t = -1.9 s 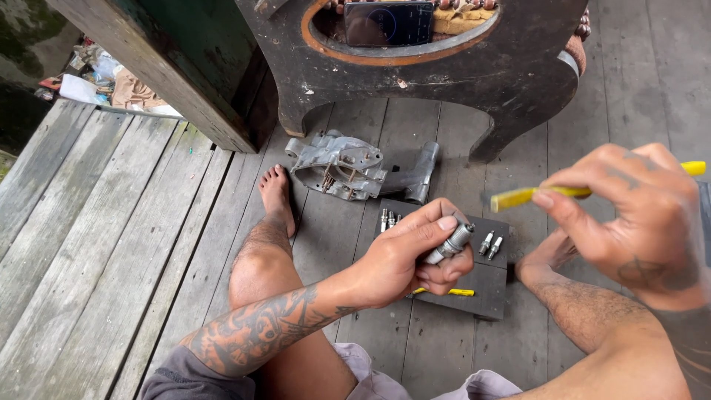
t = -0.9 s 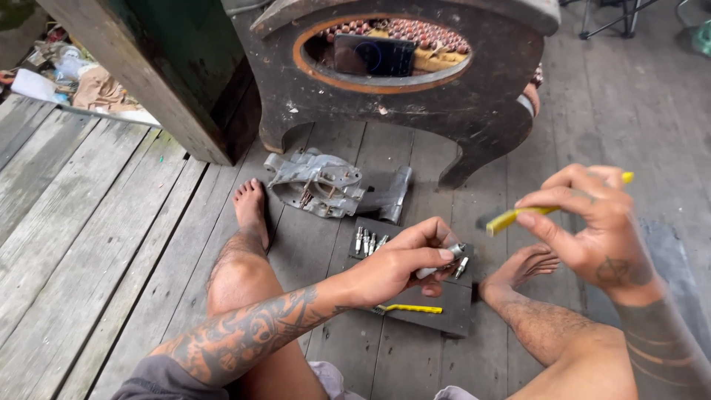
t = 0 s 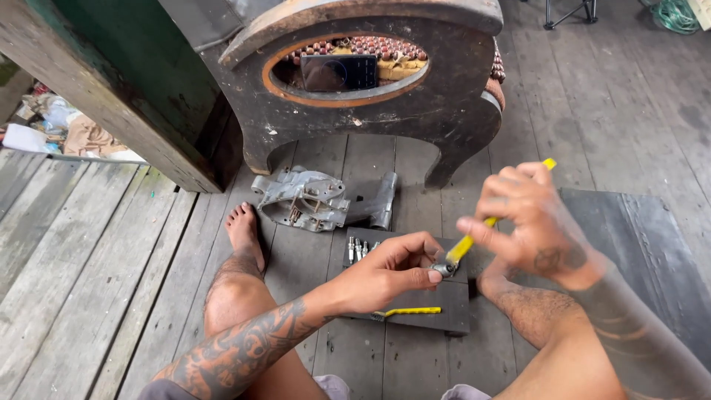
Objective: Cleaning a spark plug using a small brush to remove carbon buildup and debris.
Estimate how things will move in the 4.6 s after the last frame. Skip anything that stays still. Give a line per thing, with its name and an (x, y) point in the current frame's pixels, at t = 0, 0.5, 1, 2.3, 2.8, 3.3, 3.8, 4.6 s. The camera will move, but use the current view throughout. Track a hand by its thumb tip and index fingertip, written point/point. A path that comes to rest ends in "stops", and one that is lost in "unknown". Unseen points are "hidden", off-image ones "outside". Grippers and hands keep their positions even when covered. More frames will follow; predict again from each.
spark plug: (440, 271) (440, 265) (438, 268) (438, 268) (439, 267) (433, 262) (429, 258) (437, 264)
yellow wire brush: (500, 212) (515, 210) (505, 211) (511, 226) (526, 202) (524, 207) (514, 205) (522, 199)
left hand: (436, 278)/(440, 273) (436, 268)/(445, 265) (434, 268)/(445, 267) (436, 269)/(447, 266) (436, 267)/(449, 261) (429, 262)/(440, 257) (427, 256)/(440, 251) (438, 258)/(446, 258)
right hand: (462, 229)/(481, 232) (472, 230)/(495, 233) (467, 234)/(487, 238) (466, 253)/(486, 255) (474, 225)/(494, 224) (471, 227)/(493, 226) (456, 226)/(483, 226) (466, 218)/(493, 220)

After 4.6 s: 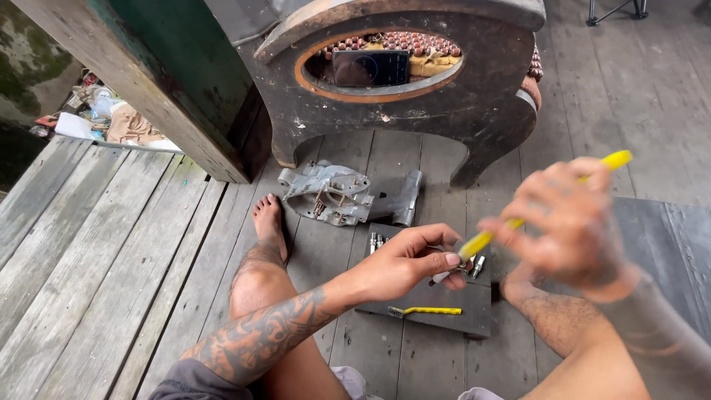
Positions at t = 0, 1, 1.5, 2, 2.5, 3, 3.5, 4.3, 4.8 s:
spark plug: (451, 266) (438, 256) (445, 255) (433, 233) (427, 242) (436, 250) stops
yellow wire brush: (542, 204) (511, 231) (513, 223) (540, 189) (543, 197) (509, 225) (510, 221) (507, 215) (564, 181)
left hand: (452, 259)/(461, 260) (438, 246)/(452, 244) (441, 245)/(464, 248) (425, 222)/(447, 214) (422, 228)/(436, 232) (434, 237)/(449, 227) (440, 247)/(448, 245) (433, 238)/(448, 240) (433, 238)/(452, 239)
right hand: (483, 221)/(510, 224) (452, 254)/(476, 252) (453, 240)/(476, 244) (477, 200)/(503, 202) (480, 210)/(504, 215) (453, 246)/(472, 246) (454, 242)/(474, 242) (459, 251)/(476, 235) (494, 203)/(523, 192)

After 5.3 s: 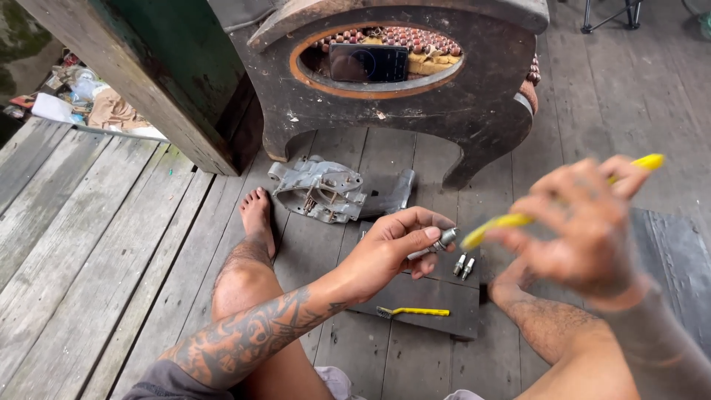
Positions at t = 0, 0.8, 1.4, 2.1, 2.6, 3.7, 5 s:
yellow wire brush: (560, 202) (556, 200) (541, 201) (525, 218) (556, 187) (546, 195) (537, 212)
right hand: (485, 232)/(516, 216) (484, 229)/(512, 215) (473, 235)/(500, 220) (458, 252)/(481, 238) (489, 213)/(515, 200) (486, 223)/(506, 211) (471, 243)/(498, 227)

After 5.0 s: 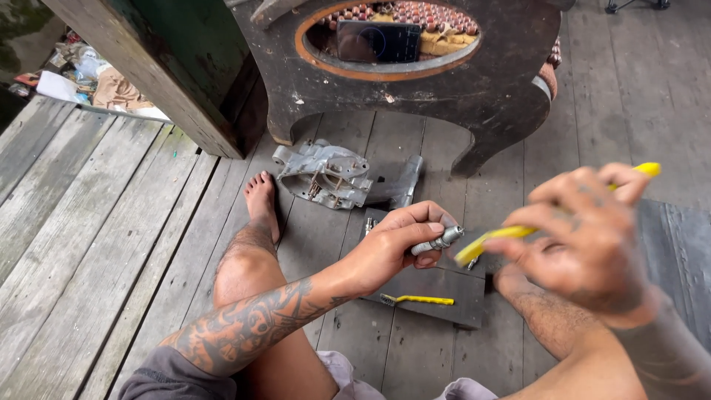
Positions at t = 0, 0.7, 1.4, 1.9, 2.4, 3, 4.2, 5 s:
spark plug: (439, 241) (444, 241) (438, 243) (437, 238) (438, 238) (445, 250) (410, 135) (421, 137)
yellow wire brush: (555, 214) (543, 218) (539, 211) (553, 199) (544, 198) (528, 234) (547, 212) (551, 239)
left hand: (436, 228)/(450, 234) (432, 240)/(449, 235) (434, 229)/(453, 237) (434, 221)/(441, 232) (437, 228)/(447, 236) (440, 240)/(454, 252) (404, 134)/(428, 139) (417, 134)/(435, 144)
right hand: (483, 245)/(513, 229) (501, 241)/(512, 237) (484, 246)/(502, 230) (493, 225)/(511, 215) (482, 223)/(505, 209) (477, 265)/(491, 251) (524, 210)/(534, 213) (530, 236)/(542, 240)

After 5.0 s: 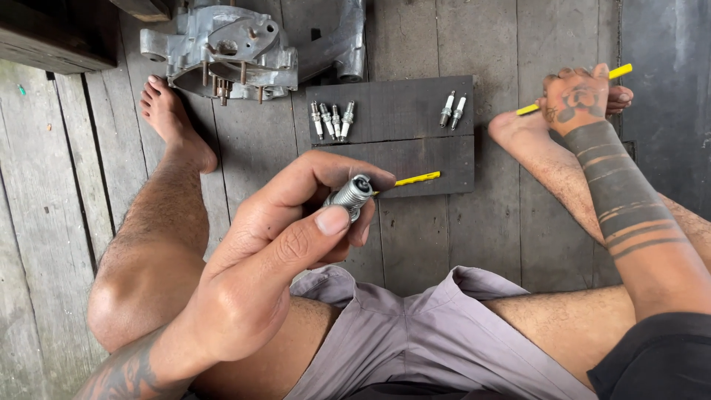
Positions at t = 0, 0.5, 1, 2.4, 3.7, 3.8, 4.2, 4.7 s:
spark plug: (350, 197) (344, 195) (355, 207) (370, 221) (354, 365) (380, 375) outside (415, 399)
yellow wire brush: (574, 91) (593, 95) (597, 103) (599, 106) (635, 169) (648, 193) (647, 298) (593, 374)
left hand: (337, 215)/(389, 186) (332, 212)/(379, 183) (345, 224)/(388, 195) (361, 239)/(402, 207) (342, 395)/(368, 338) outside/(397, 353) outside/(403, 385) outside/(415, 369)
right hand: (543, 96)/(560, 96) (563, 96)/(574, 97) (565, 102)/(578, 103) (571, 109)/(587, 101) unknown

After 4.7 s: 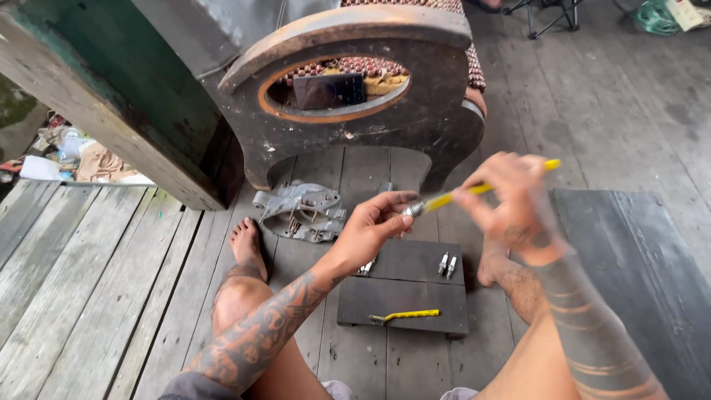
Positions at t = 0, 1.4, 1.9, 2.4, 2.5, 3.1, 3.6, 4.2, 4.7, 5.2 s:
spark plug: (410, 211) (432, 201) (444, 200) (434, 198) (427, 195) (424, 207) (418, 205) (427, 210) (427, 213) (421, 201)
yellow wire brush: (489, 186) (494, 200) (535, 186) (503, 199) (538, 186) (505, 193) (518, 196) (547, 177) (501, 204) (521, 188)
left hand: (409, 217)/(415, 198) (434, 210)/(438, 189) (433, 204)/(445, 190) (424, 200)/(435, 186) (423, 202)/(432, 185) (418, 202)/(437, 199) (416, 200)/(430, 194) (421, 201)/(434, 202) (423, 206)/(431, 204) (415, 195)/(433, 192)
right hand: (450, 191)/(465, 192) (453, 200)/(479, 205) (477, 186)/(505, 194) (463, 200)/(489, 204) (484, 185)/(511, 194) (461, 199)/(488, 199) (462, 199)/(491, 201) (488, 180)/(514, 184) (461, 205)/(487, 204) (469, 192)/(494, 194)

